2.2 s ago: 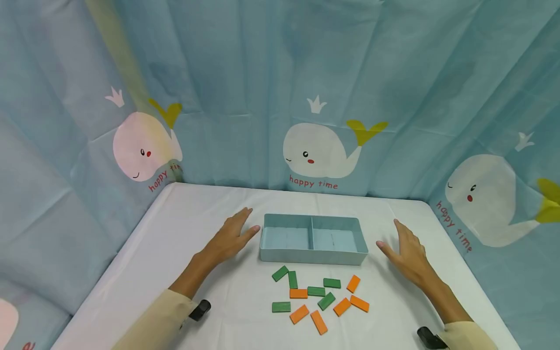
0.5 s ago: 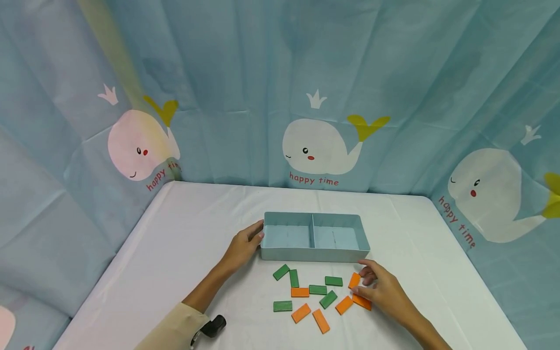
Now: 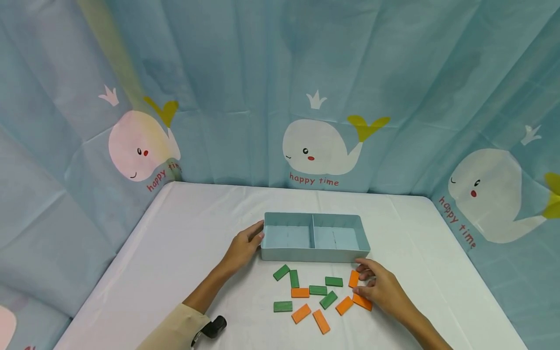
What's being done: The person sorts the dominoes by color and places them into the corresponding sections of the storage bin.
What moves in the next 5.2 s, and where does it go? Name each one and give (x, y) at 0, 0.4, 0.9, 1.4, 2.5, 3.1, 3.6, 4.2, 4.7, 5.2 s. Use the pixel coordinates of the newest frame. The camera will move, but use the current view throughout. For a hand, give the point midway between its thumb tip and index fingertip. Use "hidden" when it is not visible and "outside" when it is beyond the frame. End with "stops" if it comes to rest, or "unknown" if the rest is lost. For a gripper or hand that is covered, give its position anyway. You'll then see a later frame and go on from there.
orange domino: (353, 279) (352, 279) (341, 271) (325, 261) (302, 243) (291, 236) (285, 234) (278, 232) (276, 232) (271, 233)
right hand: (350, 278) (348, 276) (338, 271) (321, 260) (299, 241) (288, 235) (281, 230) (273, 228) (270, 228) (266, 230)

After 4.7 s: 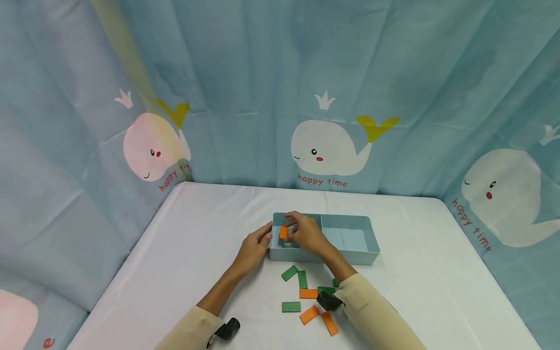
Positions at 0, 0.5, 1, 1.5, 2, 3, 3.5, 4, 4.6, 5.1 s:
right hand: (278, 228) (274, 230) (276, 227) (285, 223) (297, 231) (320, 258) (338, 268) (351, 277) (365, 289) (368, 306)

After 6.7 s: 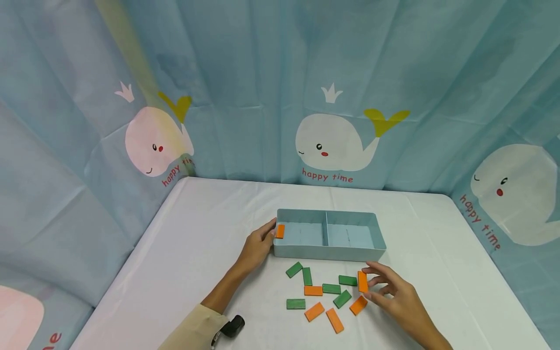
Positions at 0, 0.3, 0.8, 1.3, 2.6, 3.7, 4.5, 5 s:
orange domino: (362, 282) (356, 274) (346, 263) (331, 258) (310, 240) (301, 230) (294, 229) (291, 231)
right hand: (360, 280) (354, 273) (344, 263) (327, 257) (306, 238) (297, 228) (288, 227) (284, 227)

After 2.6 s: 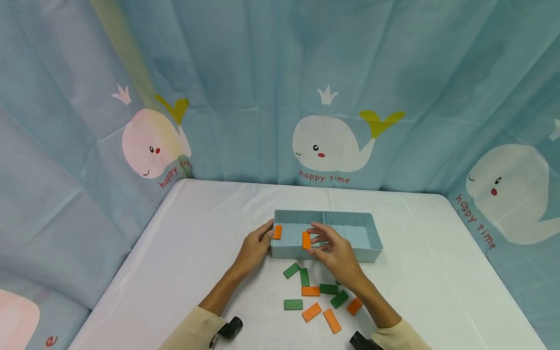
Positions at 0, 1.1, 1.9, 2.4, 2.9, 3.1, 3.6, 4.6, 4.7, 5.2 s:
orange domino: (306, 240) (298, 230) (291, 230) (288, 231) (285, 233) stops
right hand: (303, 239) (294, 228) (285, 228) (282, 228) (281, 228) (281, 227) (285, 228) (304, 250) (306, 253) (317, 264)

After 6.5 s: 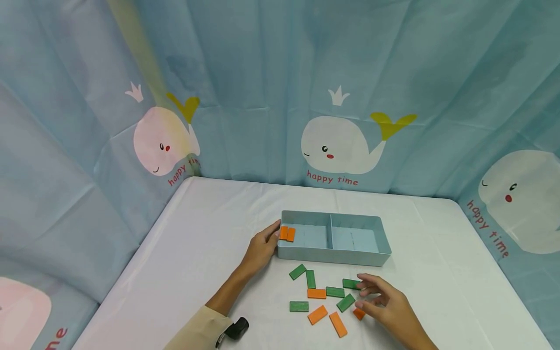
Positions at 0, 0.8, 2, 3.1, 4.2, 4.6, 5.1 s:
orange domino: (361, 311) (361, 308) (360, 306) (347, 281) (331, 251) (328, 244) (318, 238)
right hand: (351, 291) (360, 300) (354, 305) (343, 280) (327, 251) (324, 243) (315, 237)

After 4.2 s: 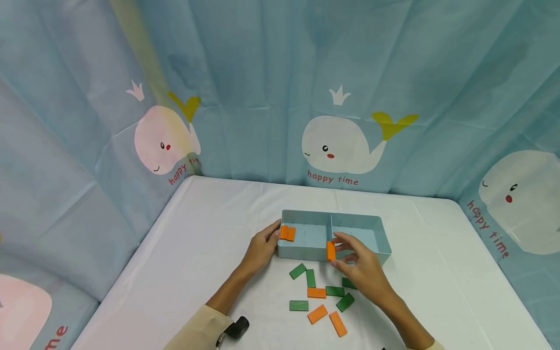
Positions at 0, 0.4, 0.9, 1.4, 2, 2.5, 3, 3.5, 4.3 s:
orange domino: (332, 251) (328, 243) (319, 237) (314, 235) (307, 232) (304, 233) (302, 233) stops
right hand: (327, 250) (324, 242) (315, 236) (310, 233) (304, 230) (300, 229) (296, 230) (294, 230) (305, 227)

